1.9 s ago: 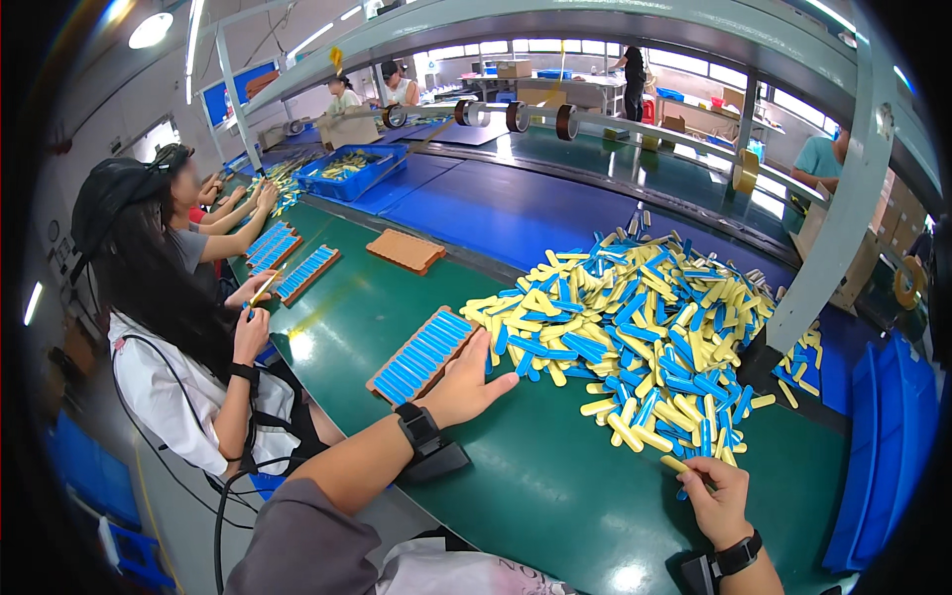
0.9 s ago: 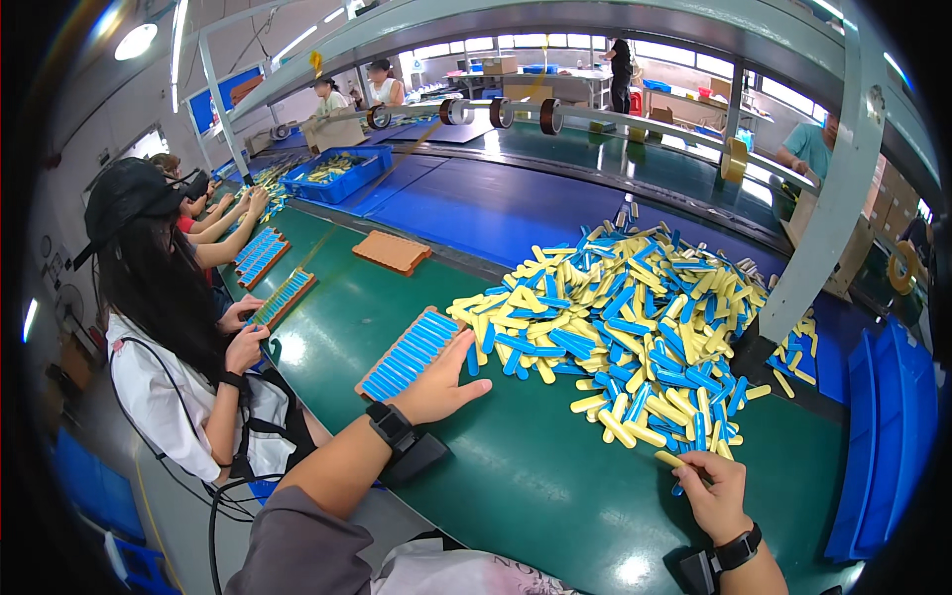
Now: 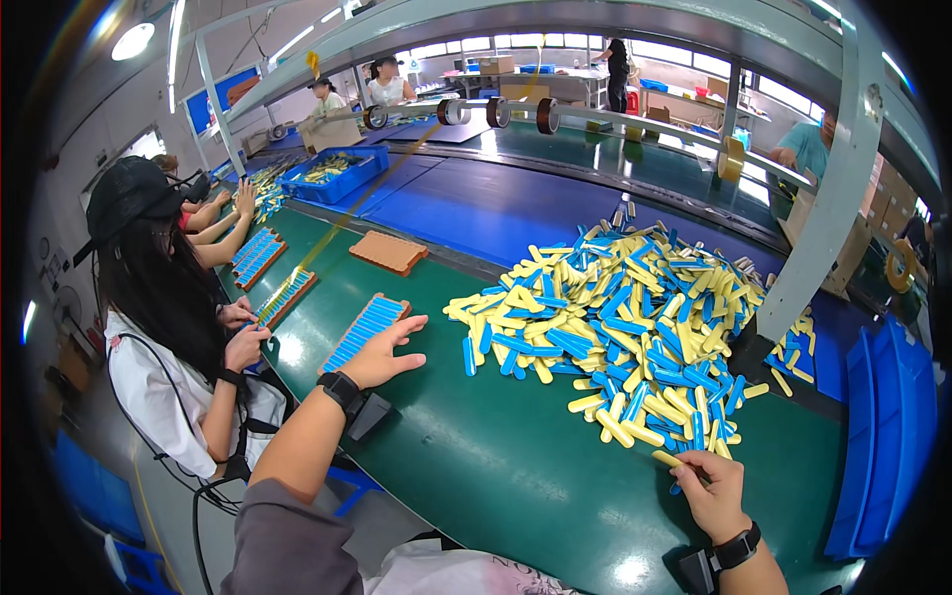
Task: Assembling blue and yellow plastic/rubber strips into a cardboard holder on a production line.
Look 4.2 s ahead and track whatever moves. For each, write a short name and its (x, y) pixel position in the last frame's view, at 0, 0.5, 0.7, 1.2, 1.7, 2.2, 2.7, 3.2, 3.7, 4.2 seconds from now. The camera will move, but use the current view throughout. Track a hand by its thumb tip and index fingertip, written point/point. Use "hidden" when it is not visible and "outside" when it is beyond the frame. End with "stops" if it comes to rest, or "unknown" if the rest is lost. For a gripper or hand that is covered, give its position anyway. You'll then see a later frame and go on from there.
brown grooved tray: (364, 333) (342, 322) (339, 318) hidden hidden hidden (340, 323) stops
brown grooved tray: (388, 251) (388, 251) (388, 251) (388, 251) (387, 249) (439, 207) (605, 494) stops
blue and yellow strip: (669, 460) (668, 460) (668, 461) (667, 459) (671, 468) (664, 460) (702, 431) (647, 488) (618, 505) (614, 509)
blue and yellow strip: hidden hidden hidden hidden hidden hidden hidden hidden (613, 447) (604, 482)
left hand: (422, 360)/(423, 317) (393, 339)/(397, 306) (385, 334)/(394, 309) (406, 295)/(415, 262) (401, 272)/(410, 247) (441, 231)/(437, 184) (601, 532)/(652, 478) (590, 422)/(609, 407) (590, 423)/(599, 420) (588, 467)/(605, 460)
right hand: (678, 469)/(675, 462) (678, 469)/(675, 461) (678, 470)/(675, 463) (676, 469)/(674, 462) (681, 476)/(678, 469) (674, 469)/(675, 458) (703, 439)/(706, 429) (659, 488)/(658, 480) (634, 516)/(634, 497) (630, 517)/(629, 501)

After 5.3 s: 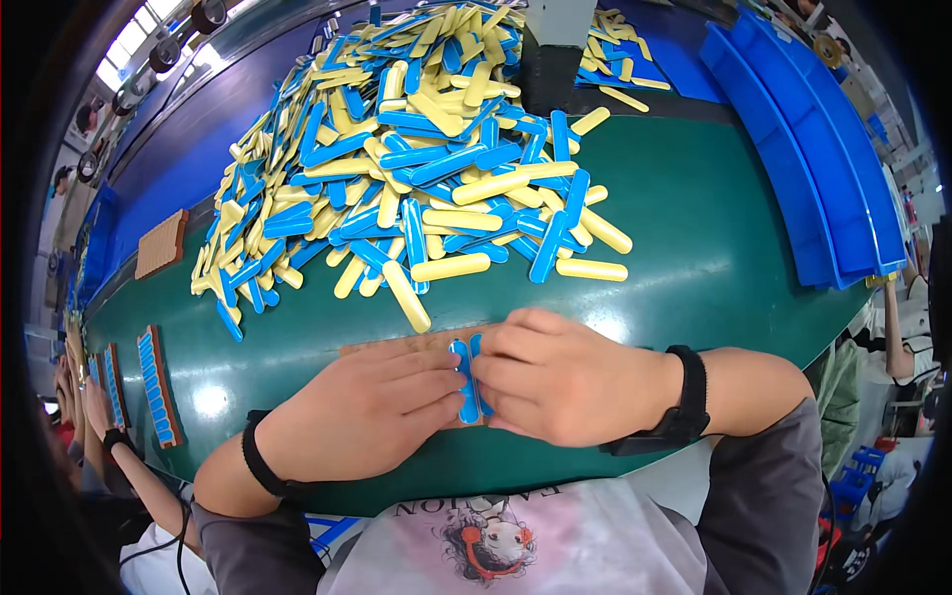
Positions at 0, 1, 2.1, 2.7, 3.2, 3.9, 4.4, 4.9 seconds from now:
blue and yellow strip: (482, 375) (500, 368) (481, 373) stops
blue and yellow strip: (451, 266) (451, 266) (461, 267) (482, 279) (504, 343) (508, 357) (498, 369) (492, 393)
blue and yellow strip: hidden hidden hidden (407, 299) (436, 322) (421, 353) (427, 405) (413, 364)
left hand: (440, 421)/(452, 404) (431, 415)/(454, 398) (416, 389)/(427, 322) (367, 297)/(382, 290) (389, 362)/(416, 347) (417, 422)/(424, 387) (413, 396)/(424, 385) (391, 436)/(402, 382)
right hand: (505, 426)/(493, 389) (509, 351)/(501, 343) (505, 277)/(497, 261) (529, 278)/(513, 271) (528, 322)/(512, 316) (533, 417)/(525, 378) (531, 421)/(509, 388) (525, 431)/(514, 388)

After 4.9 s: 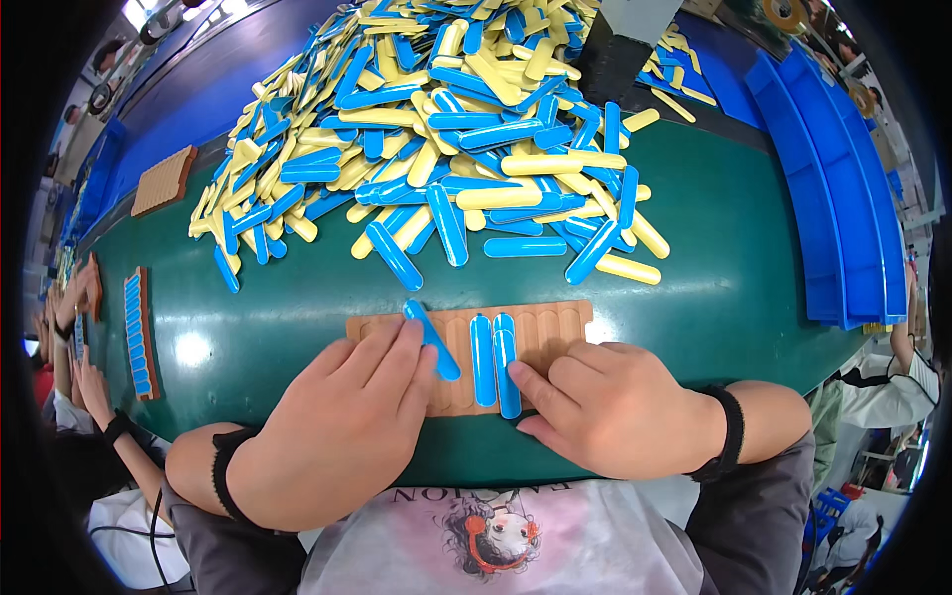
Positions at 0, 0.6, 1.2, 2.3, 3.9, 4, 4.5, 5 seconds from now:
blue and yellow strip: (509, 381) (528, 375) (530, 355) stops
blue and yellow strip: (431, 341) (461, 369) (461, 360) stops
blue and yellow strip: (394, 256) (394, 256) (404, 263) (439, 361) stops
blue and yellow strip: (525, 247) (525, 247) (525, 247) (565, 332) hidden (552, 352) stops
blue and yellow strip: hidden hidden hidden hidden (521, 354) (560, 333) (575, 341) (557, 344)
left hand: (395, 416)/(416, 359) (411, 430)/(443, 389) (373, 300)/(396, 280) (400, 397)/(413, 378) (392, 411)/(403, 392) (387, 422)/(399, 401) (389, 409)/(404, 383) (394, 431)/(404, 417)
right hand: (536, 425)/(533, 379) (538, 438)/(541, 385) (557, 294)/(564, 269) (564, 406)/(574, 386) (561, 395)/(564, 383) (595, 388)/(598, 370) (612, 428)/(602, 390) (639, 330)/(632, 302)

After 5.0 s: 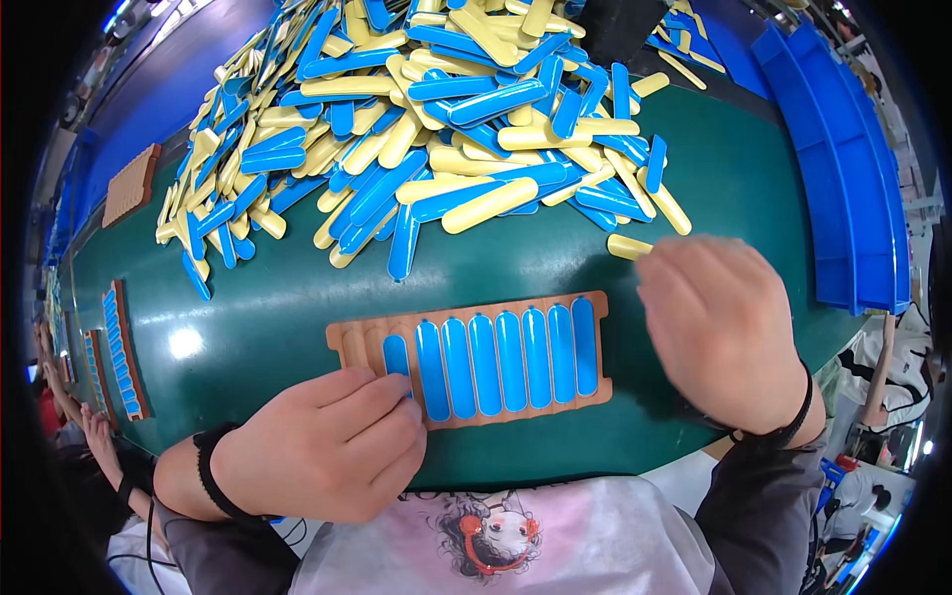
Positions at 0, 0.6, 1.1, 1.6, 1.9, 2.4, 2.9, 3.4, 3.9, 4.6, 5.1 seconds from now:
brown grooved tray: (472, 361) (472, 361) (472, 361) (472, 361) (472, 361) (472, 361) (472, 361) (472, 361) (468, 365) (444, 371) (444, 371)
blue and yellow strip: (397, 366) (309, 308) (354, 364) (388, 365) (381, 375) (388, 376) (392, 373) (385, 377) (384, 376) (383, 373) (357, 380)
blue and yellow strip: hidden (645, 213) (484, 392) (405, 401) (448, 401) (418, 409) (427, 374) (419, 379) stops
blue and yellow strip: hidden hidden hidden hidden hidden hidden hidden hidden (357, 166) (396, 352) (389, 368)
left hand: (392, 443)/(401, 429) (260, 342)/(282, 311) (336, 347)/(344, 346) (363, 399)/(372, 377) (360, 401)/(370, 378) (365, 405)/(374, 384) (367, 406)/(372, 385) (367, 409)/(365, 389) (390, 417)/(404, 382) (361, 420)/(367, 393) (303, 386)/(305, 347)
right hand: (660, 323)/(655, 293) (668, 231)/(667, 218) (525, 441)/(492, 412) (460, 472)/(437, 445) (522, 441)/(536, 424) (462, 412)/(426, 370) (490, 430)/(469, 382) (483, 407)/(467, 349) (417, 171)/(412, 165) (483, 404)/(401, 363) (416, 457)/(387, 386)

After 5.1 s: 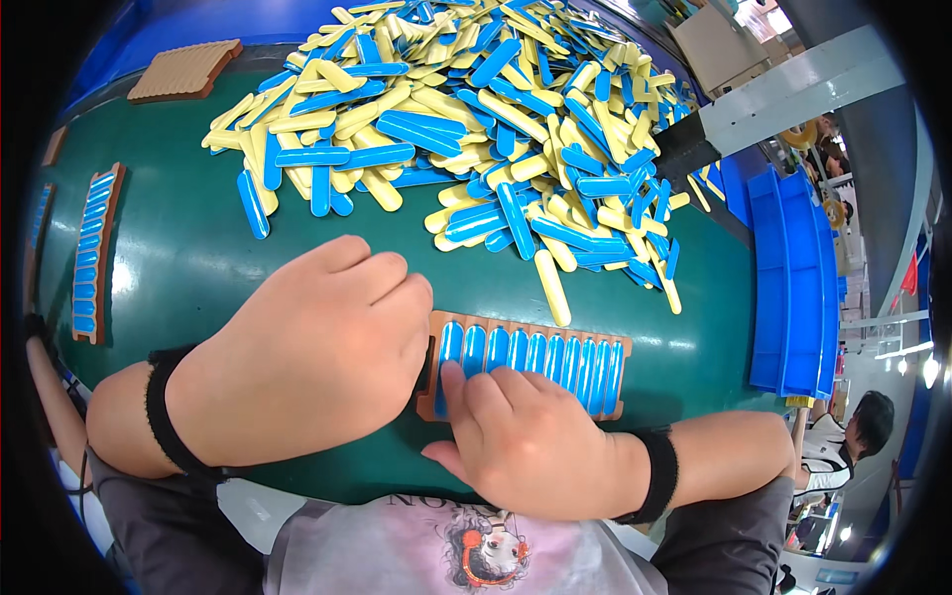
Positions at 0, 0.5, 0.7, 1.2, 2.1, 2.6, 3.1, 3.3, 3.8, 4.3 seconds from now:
brown grooved tray: (525, 369) (525, 369) (528, 375) (537, 379) (231, 359) (124, 261) (132, 255) stops
brown grooved tray: (184, 70) (184, 70) (184, 70) (184, 70) (184, 70) (184, 70) (175, 53) outside (511, 389) (501, 368)
blue and yellow strip: (553, 364) (558, 372) (560, 375) (565, 383) hidden hidden hidden hidden hidden hidden
blue and yellow strip: (518, 357) (518, 365) (518, 368) (518, 376) hidden hidden hidden hidden hidden hidden
blue and yellow strip: (473, 357) (473, 357) (474, 373) (489, 384) hidden hidden hidden hidden hidden hidden
blue and yellow strip: hidden hidden hidden hidden hidden hidden hidden hidden (587, 232) (623, 239)
left hand: (369, 364)/(388, 324) (395, 401)/(414, 377) (397, 395)/(414, 375) (433, 412)/(490, 349) (189, 308)/(238, 265) (152, 96)/(209, 30) (146, 101)/(161, 46) (156, 52)/outside (468, 440)/(505, 347) (513, 240)/(529, 220)
right hand: (449, 452)/(450, 379) (496, 444)/(499, 377) (497, 429)/(503, 364) (613, 410)/(640, 318) (300, 429)/(246, 357) (184, 376)/(152, 285) (562, 325)/(563, 306) (553, 285)/(564, 272) (579, 244)/(589, 243) (621, 242)/(621, 239)

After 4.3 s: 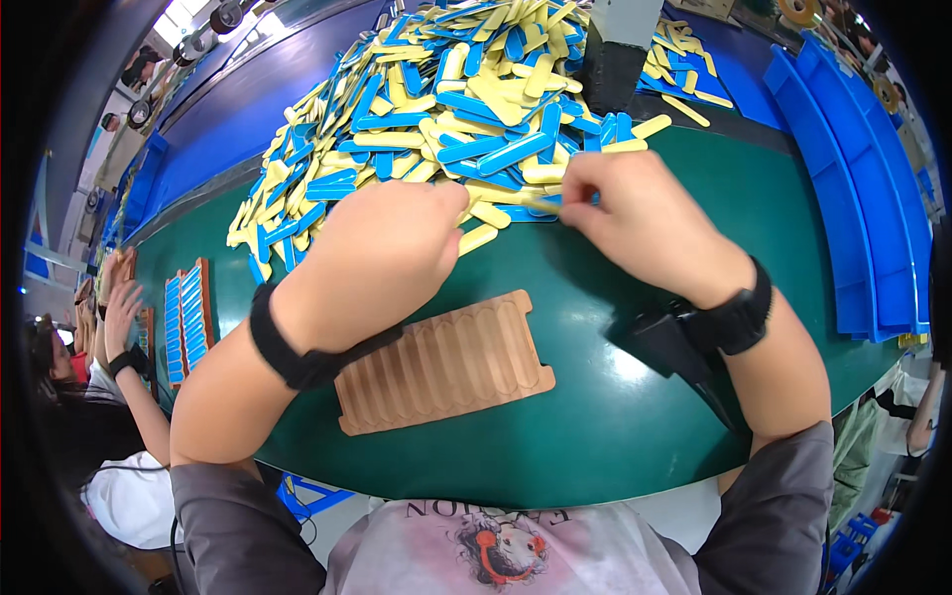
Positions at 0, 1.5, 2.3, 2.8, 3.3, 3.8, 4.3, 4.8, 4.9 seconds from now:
blue and yellow strip: (553, 201) (474, 358) stops
blue and yellow strip: (473, 239) (473, 239) (518, 253) (505, 347) (503, 355) stops
blue and yellow strip: hidden hidden (408, 242) (439, 392) (432, 366) stops
blue and yellow strip: hidden hidden hidden (358, 285) (358, 285) (358, 285) (377, 295) (417, 388) (417, 386)
blue and yellow strip: hidden hidden hidden (389, 265) (389, 265) (389, 265) (377, 262) (525, 357) (526, 350)
left hand: (433, 244)/(442, 221) (406, 397)/(448, 368) (394, 260)/(398, 231) (404, 403)/(423, 377) (398, 416)/(420, 386) (377, 384)/(407, 357) (339, 302)/(350, 287) (388, 404)/(399, 380) (388, 399)/(400, 375)
right hand: (566, 204)/(567, 200) (519, 330)/(491, 309) (550, 265)/(544, 252) (532, 448)/(527, 406) (560, 439)/(531, 394) (544, 396)/(514, 363) (443, 269)/(434, 260) (571, 374)/(548, 347) (569, 372)/(550, 343)

